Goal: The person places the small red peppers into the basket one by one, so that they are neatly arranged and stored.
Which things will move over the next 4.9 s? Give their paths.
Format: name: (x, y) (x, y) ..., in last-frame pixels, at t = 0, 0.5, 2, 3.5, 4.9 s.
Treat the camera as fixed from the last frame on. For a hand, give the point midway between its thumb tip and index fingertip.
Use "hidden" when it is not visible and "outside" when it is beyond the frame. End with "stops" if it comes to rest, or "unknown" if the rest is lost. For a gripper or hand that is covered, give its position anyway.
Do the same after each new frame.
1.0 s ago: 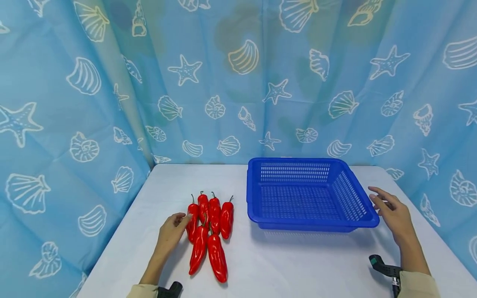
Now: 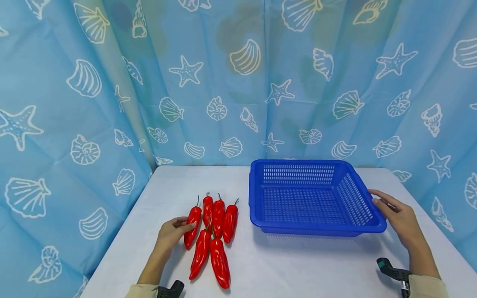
small red pepper: (192, 226) (193, 221) (223, 199) (256, 190) (285, 193)
left hand: (196, 220) (197, 214) (225, 193) (257, 184) (283, 186)

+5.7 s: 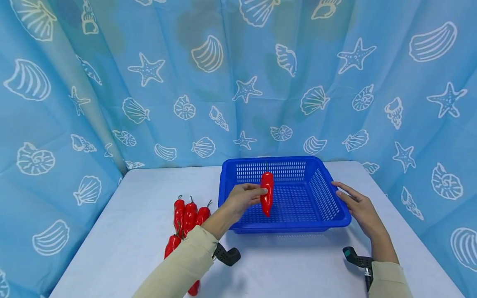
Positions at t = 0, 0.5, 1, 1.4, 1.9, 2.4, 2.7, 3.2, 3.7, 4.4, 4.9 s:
small red pepper: (267, 194) (276, 195) (286, 194) (296, 196) (304, 197) (305, 194) (310, 200) (308, 202) (312, 206) stops
left hand: (266, 186) (275, 188) (284, 188) (293, 189) (302, 191) (303, 189) (306, 194) (303, 196) (306, 199) (296, 187) (285, 188)

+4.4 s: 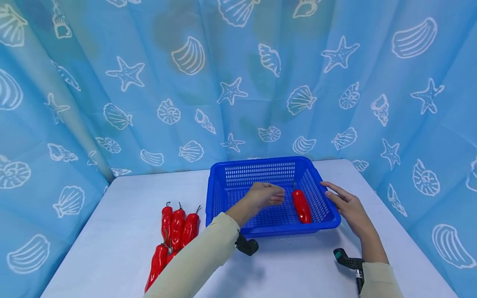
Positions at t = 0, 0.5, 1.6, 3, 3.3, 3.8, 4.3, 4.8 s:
left hand: (285, 189) (273, 190) (240, 194) (187, 191) (179, 191) (166, 194) (165, 200) (166, 209)

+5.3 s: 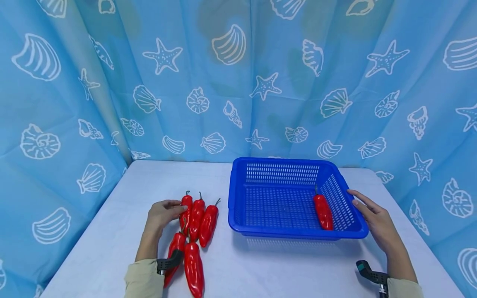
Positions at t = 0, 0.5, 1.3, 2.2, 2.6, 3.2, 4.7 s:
small red pepper: (186, 211) (185, 210) (186, 200) (204, 194) (218, 195) (231, 193) (271, 191)
left hand: (188, 205) (188, 203) (188, 190) (205, 183) (217, 184) (230, 181) (269, 178)

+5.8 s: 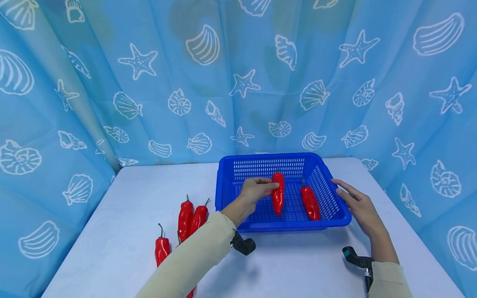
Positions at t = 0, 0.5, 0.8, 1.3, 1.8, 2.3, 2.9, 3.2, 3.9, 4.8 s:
small red pepper: (278, 193) (285, 194) (288, 197) (292, 200) (293, 201) stops
left hand: (277, 181) (283, 184) (286, 186) (290, 190) (290, 192) (290, 194) (293, 190) (289, 188) (268, 187) (235, 186)

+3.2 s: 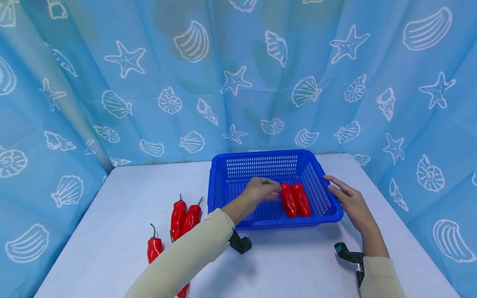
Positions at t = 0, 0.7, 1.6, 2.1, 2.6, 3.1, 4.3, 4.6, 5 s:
left hand: (281, 186) (261, 185) (227, 184) (209, 188) (188, 196) (179, 201) (183, 210) (182, 208) (180, 203)

